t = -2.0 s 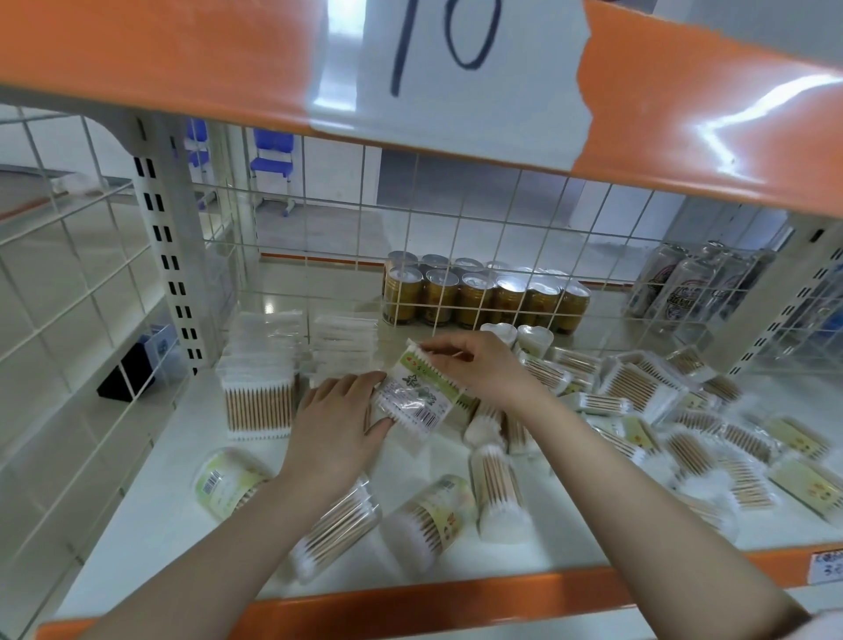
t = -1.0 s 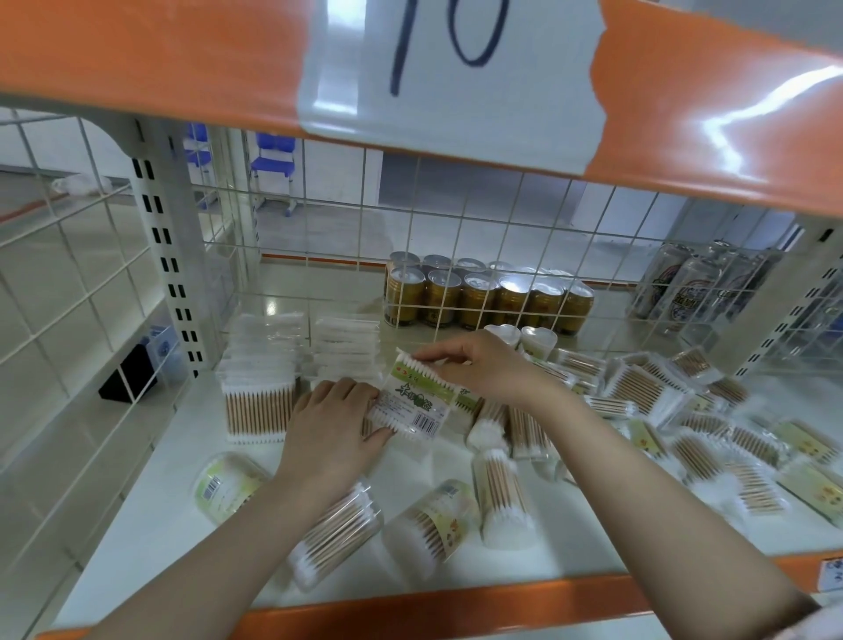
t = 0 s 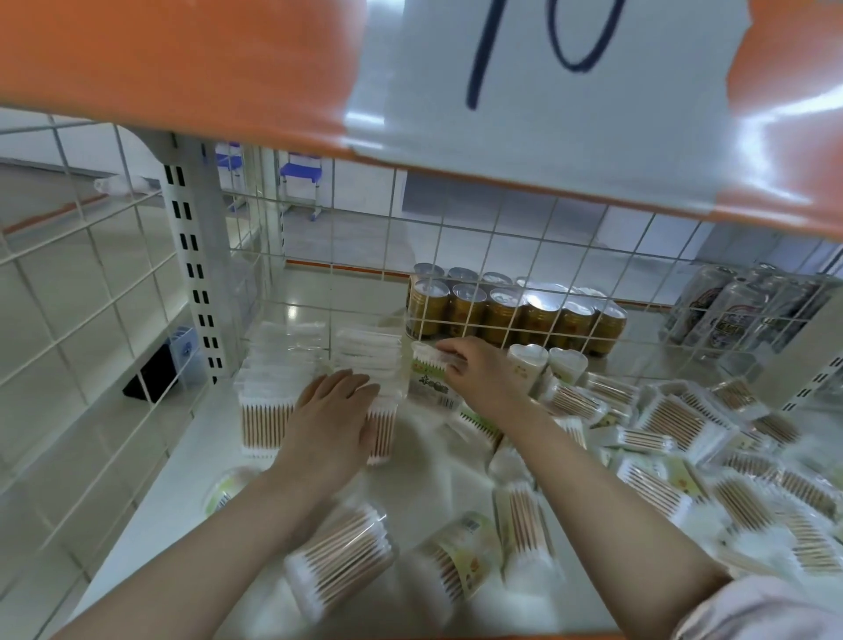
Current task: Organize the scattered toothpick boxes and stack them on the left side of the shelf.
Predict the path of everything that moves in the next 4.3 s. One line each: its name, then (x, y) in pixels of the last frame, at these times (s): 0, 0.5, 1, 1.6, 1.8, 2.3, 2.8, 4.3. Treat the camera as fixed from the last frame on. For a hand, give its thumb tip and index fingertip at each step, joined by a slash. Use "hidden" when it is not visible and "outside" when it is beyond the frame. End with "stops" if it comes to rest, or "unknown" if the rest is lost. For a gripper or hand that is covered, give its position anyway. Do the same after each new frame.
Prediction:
flat cotton swab packet with green label: (433, 373) (457, 369) (446, 375) (431, 367) (428, 363) (428, 361) (433, 367) (433, 367)
flat cotton swab packet with green label: (474, 428) (474, 428) (474, 428) (474, 428) (474, 428) (474, 428) (474, 428) (435, 441)
left hand: (366, 426)/(367, 411) (364, 425)/(374, 402) (384, 404)/(387, 352) (386, 408)/(388, 351) (386, 406)/(390, 353) (377, 444)/(375, 397) (386, 423)/(393, 406) (379, 455)/(384, 457)
right hand: (445, 361)/(434, 340) (453, 382)/(446, 350) (455, 372)/(435, 354) (437, 364)/(435, 340) (435, 363)/(435, 333) (434, 361)/(435, 335) (470, 363)/(474, 369) (436, 472)/(441, 405)

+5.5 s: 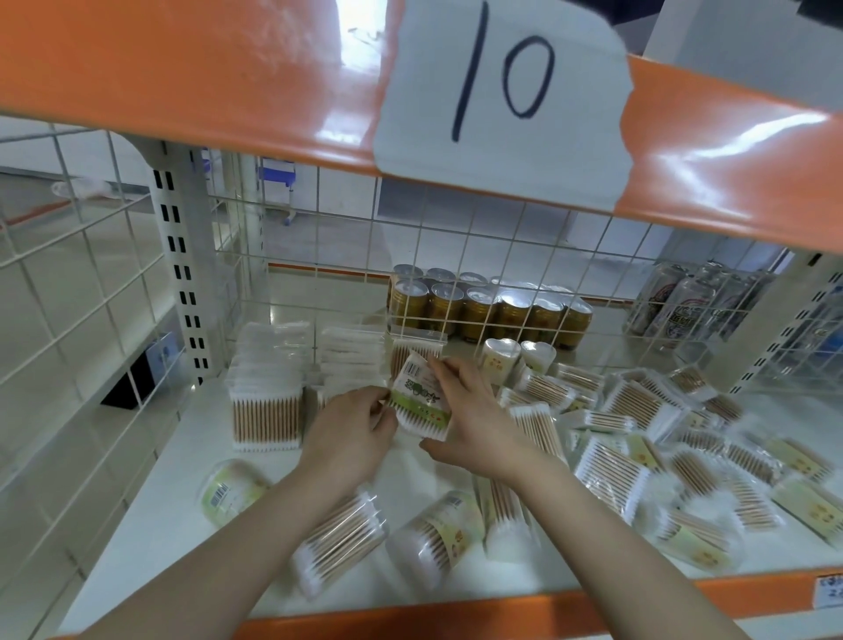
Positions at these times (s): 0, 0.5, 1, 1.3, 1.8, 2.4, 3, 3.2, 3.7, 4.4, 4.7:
flat cotton swab packet with green label: (420, 397) (410, 414) (413, 417) (419, 388) (408, 398) (403, 392) (403, 397) (404, 396) (418, 389) (435, 393) (437, 382)
left hand: (391, 397)/(395, 389) (383, 382)/(389, 365) (394, 377)/(392, 351) (379, 387)/(367, 365) (369, 378)/(368, 375) (363, 371)/(356, 346) (367, 361)/(364, 338) (369, 360)/(367, 340) (378, 365)/(369, 338) (423, 356)/(407, 377) (426, 366)/(418, 363)
right hand: (417, 442)/(426, 349) (425, 426)/(435, 343) (435, 406)/(431, 387) (448, 386)/(441, 374) (445, 387)/(437, 377) (436, 403)/(431, 395) (425, 420)/(419, 412) (424, 421)/(423, 415) (438, 410)/(444, 407) (446, 413)/(456, 401) (450, 419)/(454, 394)

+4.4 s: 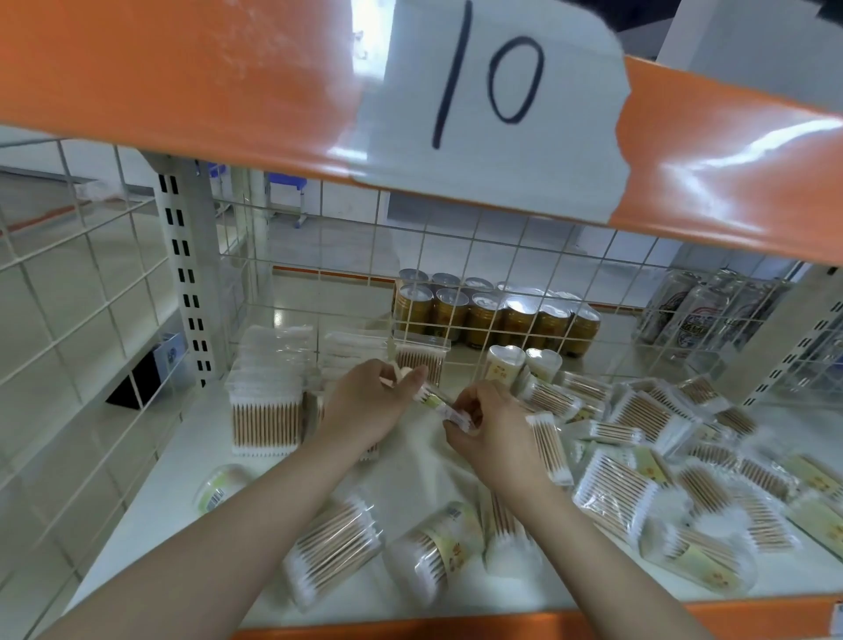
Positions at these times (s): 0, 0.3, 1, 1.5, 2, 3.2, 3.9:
flat cotton swab packet with green label: (436, 401) (438, 390) (447, 400) (435, 388) (437, 385) (443, 375) (421, 359)
flat cotton swab packet with green label: (549, 399) (549, 399) (549, 399) (549, 399) (547, 391) (539, 380) (495, 379)
left hand: (424, 364)/(408, 384) (427, 373)/(420, 370) (439, 392)/(440, 377) (421, 395)/(427, 353) (422, 393)/(430, 349) (437, 381)/(444, 331) (421, 428)/(428, 389)
right hand: (447, 421)/(458, 409) (452, 428)/(456, 402) (525, 427)/(516, 410) (514, 420)/(507, 401) (549, 390)/(543, 377) (548, 375)/(540, 359) (517, 360)/(509, 333)

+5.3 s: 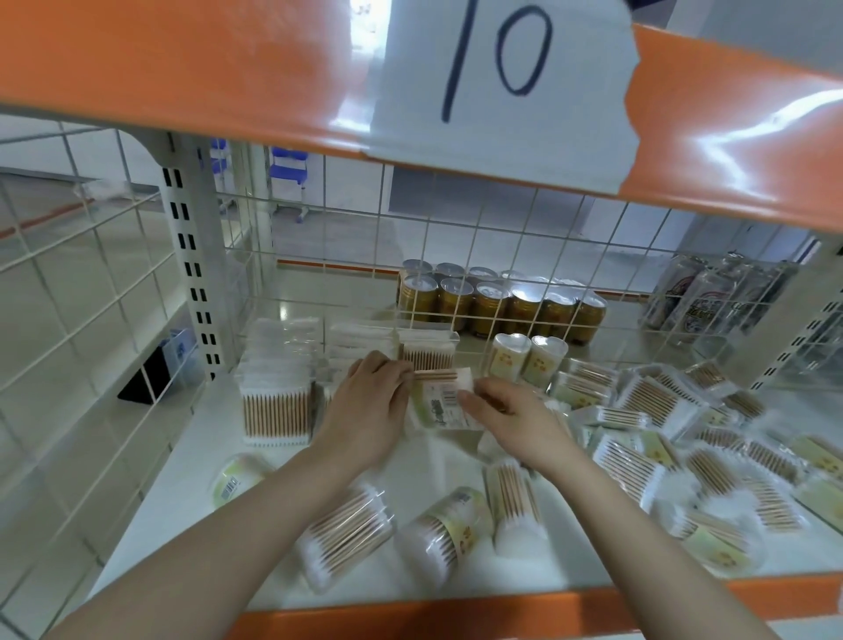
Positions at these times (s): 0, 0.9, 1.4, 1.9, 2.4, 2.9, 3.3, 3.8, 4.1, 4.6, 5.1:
flat cotton swab packet with green label: (441, 399) (441, 385) (437, 391) (430, 392) (427, 398) (432, 390) (428, 393) (427, 403) (430, 402) (446, 390) (457, 374)
left hand: (408, 371)/(412, 355) (401, 392)/(391, 375) (409, 384)/(398, 371) (400, 367)/(394, 358) (394, 364)/(391, 363) (406, 365)/(402, 342) (402, 360)/(403, 344) (400, 363)/(398, 357) (403, 365)/(402, 358) (413, 363)/(410, 346) (404, 363)/(406, 351)
right hand: (457, 391)/(459, 415) (466, 397)/(472, 374) (459, 410)/(459, 405) (457, 423)/(478, 434) (452, 429)/(465, 444) (458, 413)/(454, 388) (461, 436)/(437, 406) (451, 438)/(445, 424) (459, 439)/(453, 426) (460, 406)/(472, 406) (459, 400)/(477, 388)

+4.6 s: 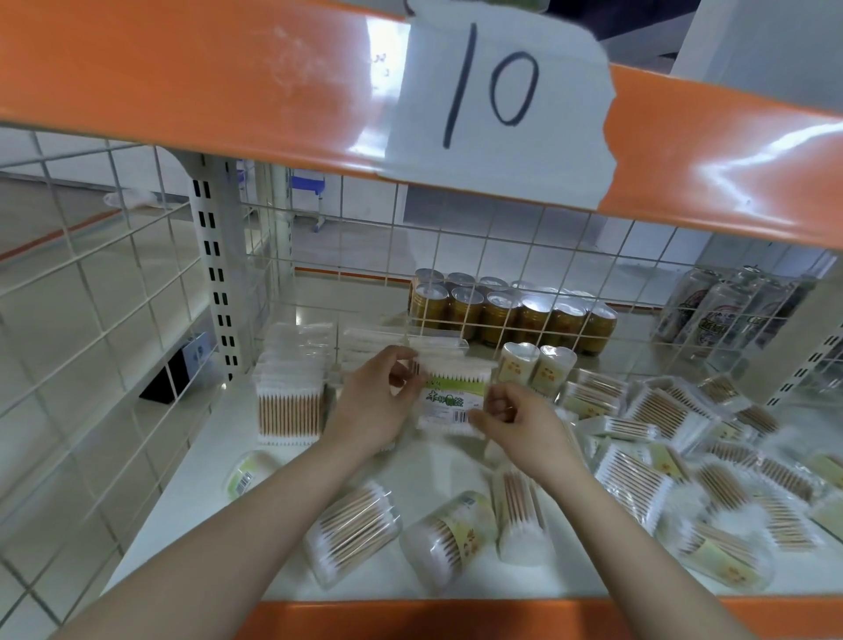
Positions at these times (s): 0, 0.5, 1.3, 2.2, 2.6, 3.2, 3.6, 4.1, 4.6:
flat cotton swab packet with green label: (453, 395) (465, 379) (451, 377) (442, 385) (434, 377) stops
left hand: (422, 367)/(419, 351) (414, 368)/(416, 356) (382, 385)/(388, 366) (384, 407)/(392, 375) (385, 409)/(394, 369) (386, 409)/(395, 367) (385, 406)/(395, 364) (392, 416)/(397, 407) (430, 413)/(432, 400)
right hand: (467, 411)/(479, 411) (466, 405)/(484, 393) (441, 400)/(459, 377) (439, 403)/(442, 357) (435, 390)/(445, 345) (438, 385)/(452, 348) (446, 380)/(456, 346) (457, 379)/(465, 349) (507, 397)/(506, 365)

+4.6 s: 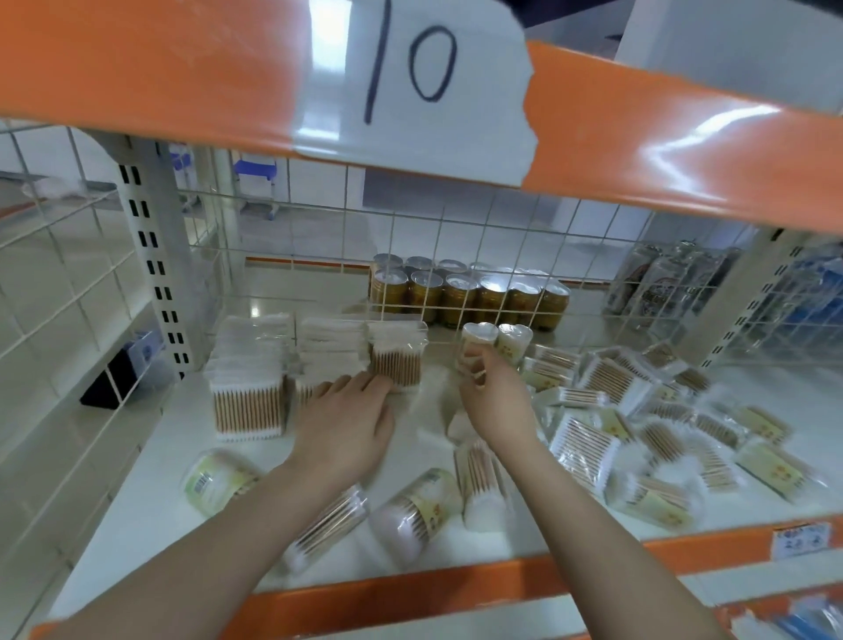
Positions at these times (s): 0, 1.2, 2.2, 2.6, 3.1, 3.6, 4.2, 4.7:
flat cotton swab packet with green label: (584, 450) (584, 452) (585, 412) (530, 417) (496, 400) (485, 393) (468, 388) (465, 390)
left hand: (393, 397)/(395, 384) (502, 417)/(499, 396) (511, 447)/(510, 404) (486, 448)/(489, 413) (467, 391)/(461, 370) (463, 381)/(446, 351) (431, 365)/(430, 346) (428, 363)/(427, 346)
right hand: (468, 376)/(466, 345) (585, 450)/(586, 415) (593, 385)/(585, 377) (541, 389)/(536, 395) (516, 412)/(499, 392) (505, 392)/(503, 374) (497, 404)/(482, 409) (492, 413)/(475, 418)

